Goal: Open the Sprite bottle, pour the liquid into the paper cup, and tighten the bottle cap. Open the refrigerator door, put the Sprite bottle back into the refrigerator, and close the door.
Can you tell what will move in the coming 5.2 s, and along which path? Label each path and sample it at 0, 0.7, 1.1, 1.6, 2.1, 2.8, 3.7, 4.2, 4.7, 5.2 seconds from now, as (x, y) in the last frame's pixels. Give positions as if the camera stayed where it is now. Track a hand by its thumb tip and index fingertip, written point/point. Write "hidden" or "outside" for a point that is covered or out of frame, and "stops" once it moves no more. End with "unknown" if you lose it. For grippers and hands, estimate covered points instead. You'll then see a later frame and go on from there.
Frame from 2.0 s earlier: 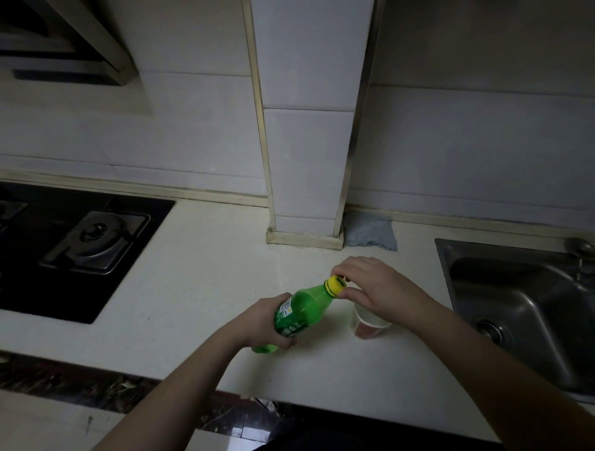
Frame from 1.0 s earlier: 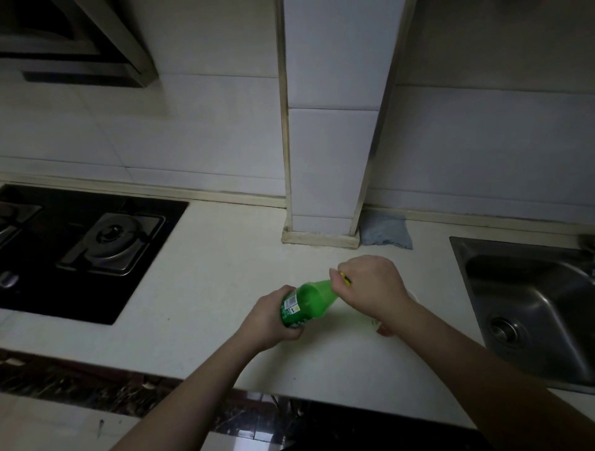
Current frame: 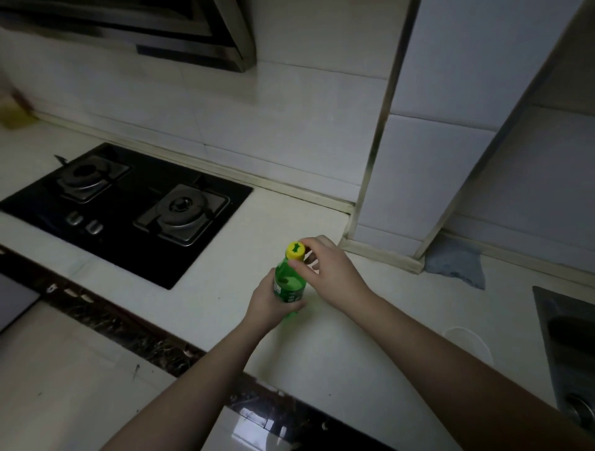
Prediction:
green Sprite bottle: (289, 283) (251, 264) (249, 263) (249, 265) (249, 265) (249, 265) (249, 265) hidden hidden hidden
yellow bottle cap: (296, 250) (245, 233) (240, 230) (239, 230) (239, 230) (239, 230) hidden hidden hidden hidden
left hand: (307, 302)/(291, 268) (270, 275)/(253, 253) (267, 273)/(252, 252) (257, 285)/(232, 277) (249, 345)/(225, 321) outside/(141, 426) outside outside outside outside
right hand: (291, 259)/(294, 247) (243, 238)/(247, 228) (242, 237)/(245, 225) (260, 259)/(259, 249) (265, 346)/(271, 322) (210, 439)/(215, 408) outside outside outside outside

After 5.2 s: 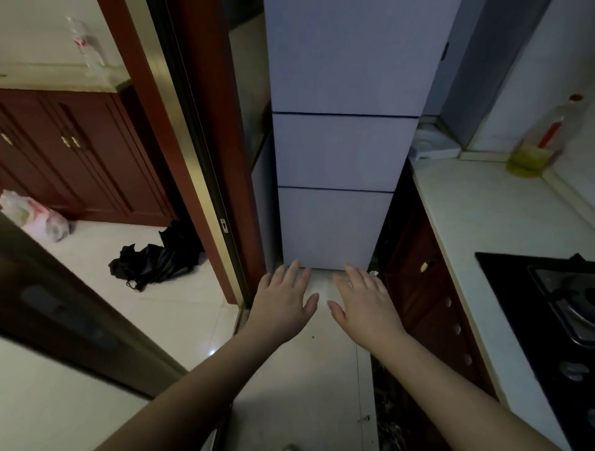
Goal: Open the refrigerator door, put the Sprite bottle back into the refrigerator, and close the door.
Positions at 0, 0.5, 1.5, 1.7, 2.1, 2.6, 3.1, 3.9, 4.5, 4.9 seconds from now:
upper refrigerator door: (353, 54) (353, 54) (353, 54) (353, 54) (353, 54) (353, 54) outside (351, 5) outside outside
left hand: (318, 290)/(309, 261) (306, 233)/(298, 211) (299, 146)/(290, 135) (290, 128)/(281, 122) (286, 103)/(276, 97) (288, 94)/(272, 85) (284, 91)/(278, 96) (284, 105)/(275, 109) (311, 141)/(299, 141) (352, 164)/(340, 162)
right hand: (330, 302)/(337, 278) (312, 241)/(318, 221) (302, 145)/(304, 132) (296, 132)/(297, 121) (291, 97)/(291, 86) (276, 61)/(267, 60) (278, 63)/(272, 55) (277, 70)/(267, 63) (297, 97)/(298, 97) (347, 116)/(345, 112)

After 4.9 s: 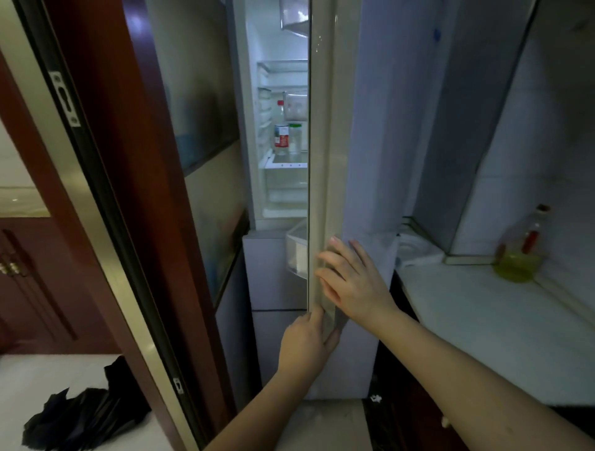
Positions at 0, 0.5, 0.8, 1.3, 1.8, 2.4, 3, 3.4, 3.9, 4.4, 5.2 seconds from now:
upper refrigerator door: (372, 130) (409, 129) (443, 132) (471, 150) (478, 161) (417, 168) stops
left hand: (339, 326)/(324, 320) (413, 362)/(403, 354) (465, 373)/(454, 360) (513, 382)/(509, 371) (540, 385)/(541, 376) outside unknown
right hand: (326, 274)/(324, 268) (422, 305)/(414, 292) (486, 306)/(474, 282) (558, 321)/(553, 299) outside outside unknown

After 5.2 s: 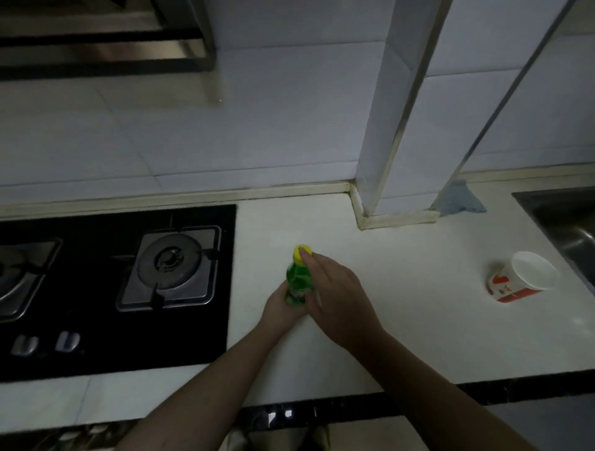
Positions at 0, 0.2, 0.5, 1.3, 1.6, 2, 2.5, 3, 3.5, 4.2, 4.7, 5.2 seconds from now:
green Sprite bottle: (298, 281) (275, 283) (206, 309) outside outside outside hidden hidden hidden hidden hidden hidden
yellow bottle cap: (302, 253) (273, 251) (177, 275) outside hidden hidden hidden hidden hidden hidden hidden hidden
left hand: (311, 299)/(306, 285) (293, 309)/(285, 292) (234, 330)/(222, 316) outside outside outside outside unknown
right hand: (310, 290)/(303, 248) (285, 286)/(273, 245) (198, 308)/(172, 269) outside unknown

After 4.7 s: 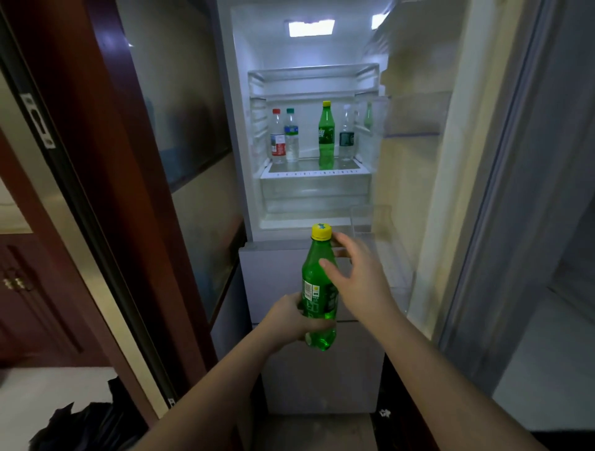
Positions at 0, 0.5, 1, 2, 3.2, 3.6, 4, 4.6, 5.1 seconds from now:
green Sprite bottle: (319, 290) (315, 245) (298, 207) (290, 146) (293, 138) stops
yellow bottle cap: (322, 232) (318, 187) (296, 156) (286, 105) (291, 104) stops
left hand: (333, 325)/(325, 304) (329, 274)/(319, 259) (310, 230)/(304, 221) (302, 163)/(298, 156) (304, 151)/(298, 146) (303, 155)/(297, 152) (293, 151)/(289, 154) (293, 169)/(289, 168) (309, 187)/(305, 178)
right hand: (321, 260)/(328, 231) (316, 213)/(321, 190) (299, 178)/(303, 160) (291, 122)/(292, 112) (296, 122)/(296, 114) (296, 123)/(297, 116) (298, 137)/(302, 135) (299, 160)/(305, 160) (319, 175)/(326, 171)

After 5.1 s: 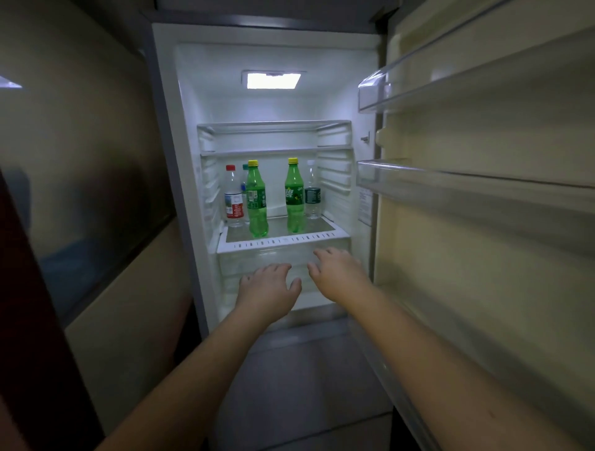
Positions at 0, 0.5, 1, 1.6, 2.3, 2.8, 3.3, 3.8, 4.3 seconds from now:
upper refrigerator door: (488, 209) (488, 209) (488, 209) (488, 209) (418, 196) (376, 214) (326, 195) (311, 193) (300, 193)
left hand: (297, 275)/(288, 260) (316, 325)/(300, 310) (343, 426)/(309, 378) unknown
right hand: (311, 259)/(315, 249) (327, 301)/(329, 285) (378, 413)/(370, 365) outside outside outside/(580, 444) (375, 417)/(348, 360) (295, 373)/(274, 325) (285, 314)/(277, 279)

